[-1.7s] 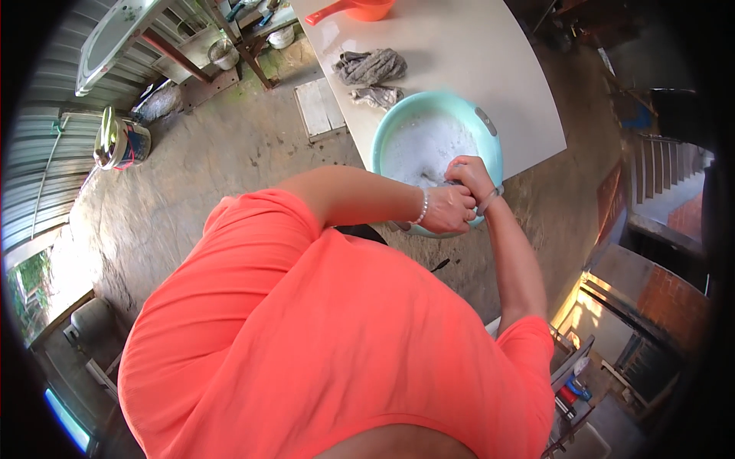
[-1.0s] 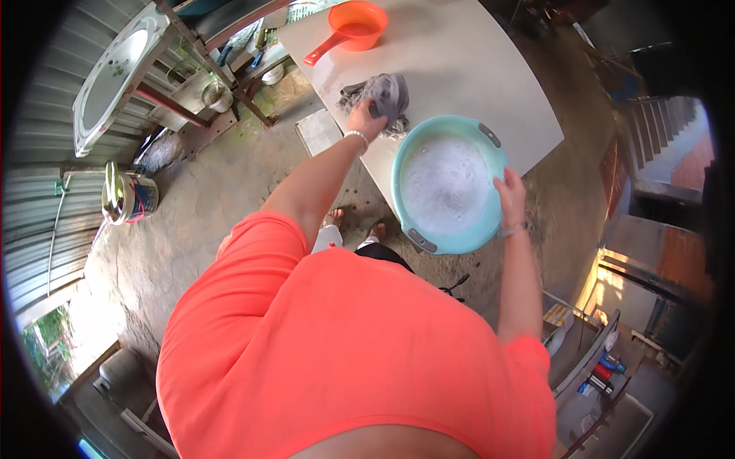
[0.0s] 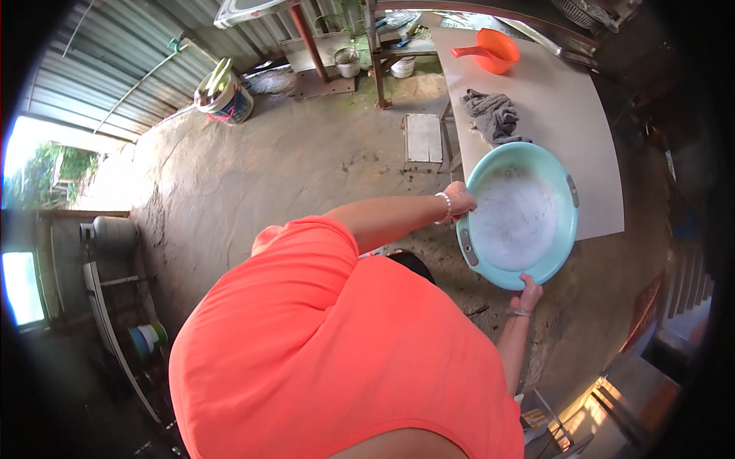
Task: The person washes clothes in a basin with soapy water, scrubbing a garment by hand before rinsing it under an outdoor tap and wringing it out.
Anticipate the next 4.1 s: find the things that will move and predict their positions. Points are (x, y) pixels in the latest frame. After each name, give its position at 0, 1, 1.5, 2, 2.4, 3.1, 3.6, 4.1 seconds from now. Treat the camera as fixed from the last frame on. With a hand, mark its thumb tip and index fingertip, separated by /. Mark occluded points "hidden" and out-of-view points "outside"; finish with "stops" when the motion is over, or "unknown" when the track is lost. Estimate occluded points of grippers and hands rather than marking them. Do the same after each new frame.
mint green plastic basin: (518, 215) (335, 112) (309, 92) (302, 102) (289, 76) (316, 91) (295, 106) (308, 73)
left hand: (472, 209)/(465, 210) (282, 129)/(280, 137) (263, 108)/(261, 106) (268, 111)/(270, 112) (196, 124)/(199, 124) (194, 232)/(197, 233) (186, 243)/(189, 244) (184, 254)/(186, 254)
right hand: (523, 276)/(529, 267) (401, 144)/(407, 142) (360, 118)/(366, 112) (336, 113)/(345, 111) (308, 64)/(314, 64) (335, 111)/(340, 112) (317, 98)/(326, 97) (336, 43)/(345, 36)

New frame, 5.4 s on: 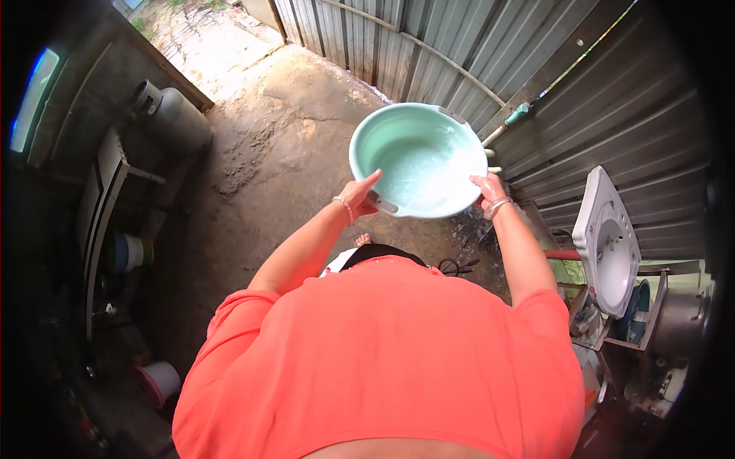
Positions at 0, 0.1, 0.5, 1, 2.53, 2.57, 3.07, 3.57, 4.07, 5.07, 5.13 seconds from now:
mint green plastic basin: (418, 160) (409, 158) (411, 147) (462, 138) (489, 140) (490, 141) (464, 155) stops
left hand: (380, 175)/(377, 189) (369, 182)/(367, 191) (370, 171)/(369, 175) (422, 154)/(419, 158) (448, 150)/(445, 154) (448, 152)/(444, 156) (335, 192)/(332, 193) (334, 213)/(331, 215) (341, 200)/(340, 203) (467, 140)/(463, 146) (461, 142)/(458, 148)
right hand: (470, 178)/(467, 172) (462, 176)/(459, 168) (483, 165)/(488, 165) (503, 110)/(514, 116) (506, 181)/(503, 184) (505, 184)/(502, 186) (471, 197)/(471, 199) (468, 197)/(467, 206) (490, 205)/(486, 210) (490, 127)/(485, 127) (487, 128)/(481, 128)

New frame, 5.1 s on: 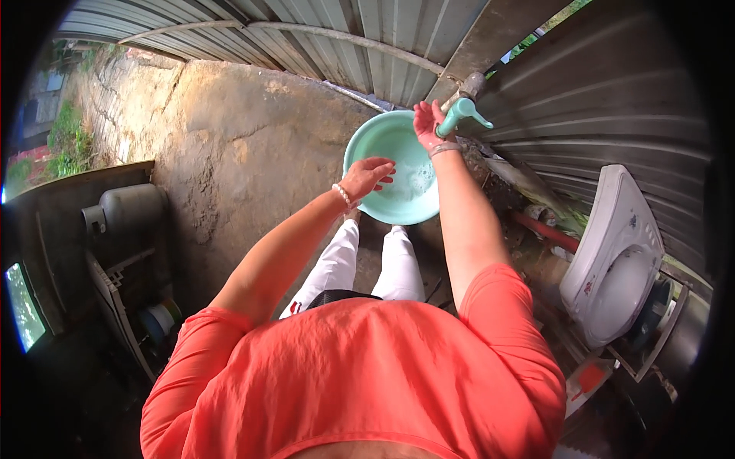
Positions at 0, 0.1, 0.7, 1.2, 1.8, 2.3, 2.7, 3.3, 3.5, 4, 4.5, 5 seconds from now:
left hand: (388, 167)/(390, 166) (380, 172)/(382, 172) (321, 225)/(326, 223) (381, 159)/(386, 163) (459, 115)/(456, 126) (477, 137)/(468, 146) (485, 153)/(478, 159) (438, 108)/(440, 115) (408, 121)/(403, 117) (365, 173)/(356, 171) (364, 170)/(364, 171) (361, 177)/(358, 179)
right hand: (436, 103)/(427, 106) (432, 105)/(423, 109) (426, 90)/(415, 99) (454, 150)/(456, 137) (469, 360)/(471, 353) (457, 377)/(462, 370) (461, 387)/(459, 385) (482, 353)/(480, 353) (488, 349)/(486, 349) (486, 362)/(486, 361) (471, 365)/(470, 363) (475, 351)/(474, 347)

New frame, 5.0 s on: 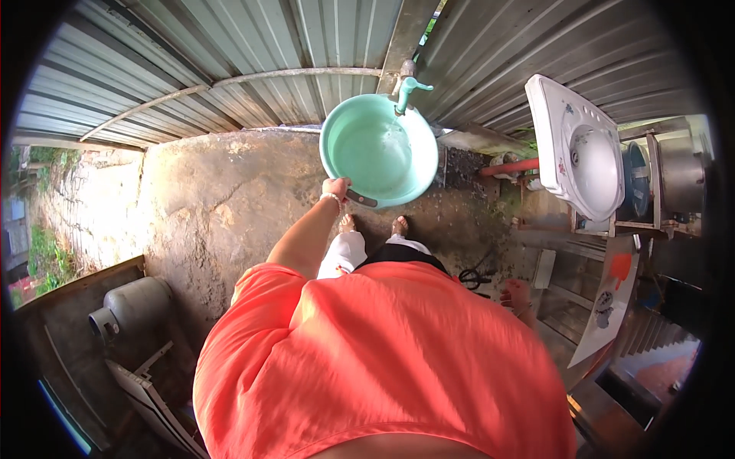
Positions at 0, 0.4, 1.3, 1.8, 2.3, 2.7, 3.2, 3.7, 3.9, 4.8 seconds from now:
mint green plastic basin: (378, 150) (366, 145) (383, 150) (376, 141) (379, 143) (387, 146) (390, 149) (387, 155) (391, 154) (399, 152)
left hand: (349, 180)/(347, 183) (345, 185)/(342, 188) (352, 185)/(348, 187) (345, 176)/(340, 177) (340, 171)/(335, 170) (344, 168)/(339, 169) (350, 173)/(345, 174) (349, 184)/(345, 186) (354, 179)/(349, 180) (358, 172)/(358, 173)
right hand: (508, 282)/(505, 280) (519, 254)/(515, 253) (508, 291)/(506, 288) (501, 305)/(499, 301) (456, 333)/(456, 330) (473, 329)/(474, 329) (462, 177)/(477, 175) (424, 188)/(419, 183) (430, 187)/(426, 181) (440, 178)/(440, 183)

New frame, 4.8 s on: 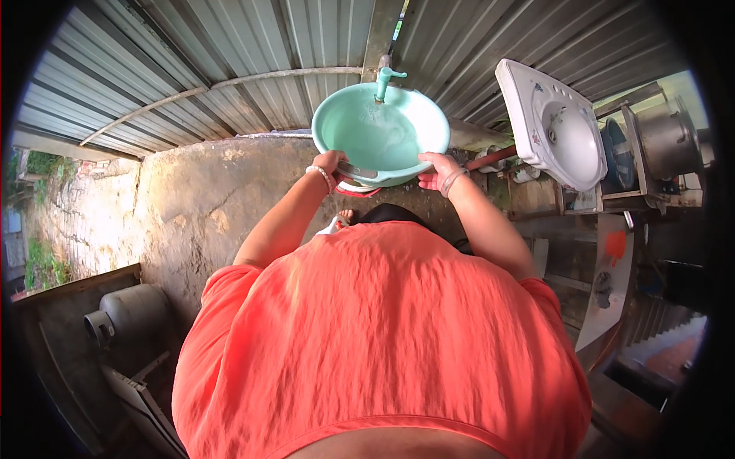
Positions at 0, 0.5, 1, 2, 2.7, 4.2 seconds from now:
left hand: (344, 156)/(344, 157) (339, 162)/(338, 162) (334, 165)/(333, 168) (341, 166)/(341, 166) (347, 164)/(347, 167) (393, 105)/(390, 114)
right hand: (420, 155)/(421, 162) (477, 81)/(456, 82) (382, 90)/(370, 67) (418, 135)/(416, 118) (431, 164)/(430, 163) (416, 172)/(417, 172)

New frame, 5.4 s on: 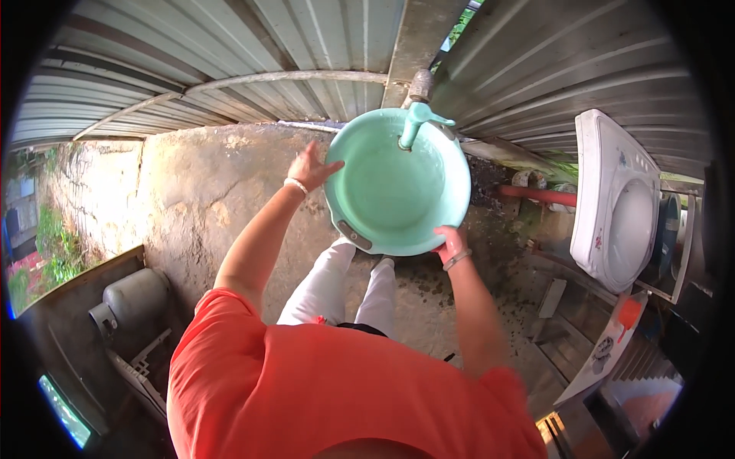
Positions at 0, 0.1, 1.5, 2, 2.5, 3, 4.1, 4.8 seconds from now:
mint green plastic basin: (397, 182) (393, 182) (367, 180) (372, 177) (388, 183) (383, 187) (388, 189) (390, 194)
left hand: (342, 156)/(329, 147) (339, 189)/(336, 193) (326, 223)/(326, 222) (321, 205)/(317, 207) (333, 209)/(329, 209) (333, 219)/(329, 219) (335, 218)/(331, 218) (336, 220)/(335, 224)
right hand: (436, 228)/(436, 222) (440, 224)/(439, 218) (499, 279)/(500, 270) (448, 399)/(445, 397) (445, 385)/(444, 380) (441, 377)/(444, 369) (450, 371)/(455, 362) (467, 225)/(488, 225)

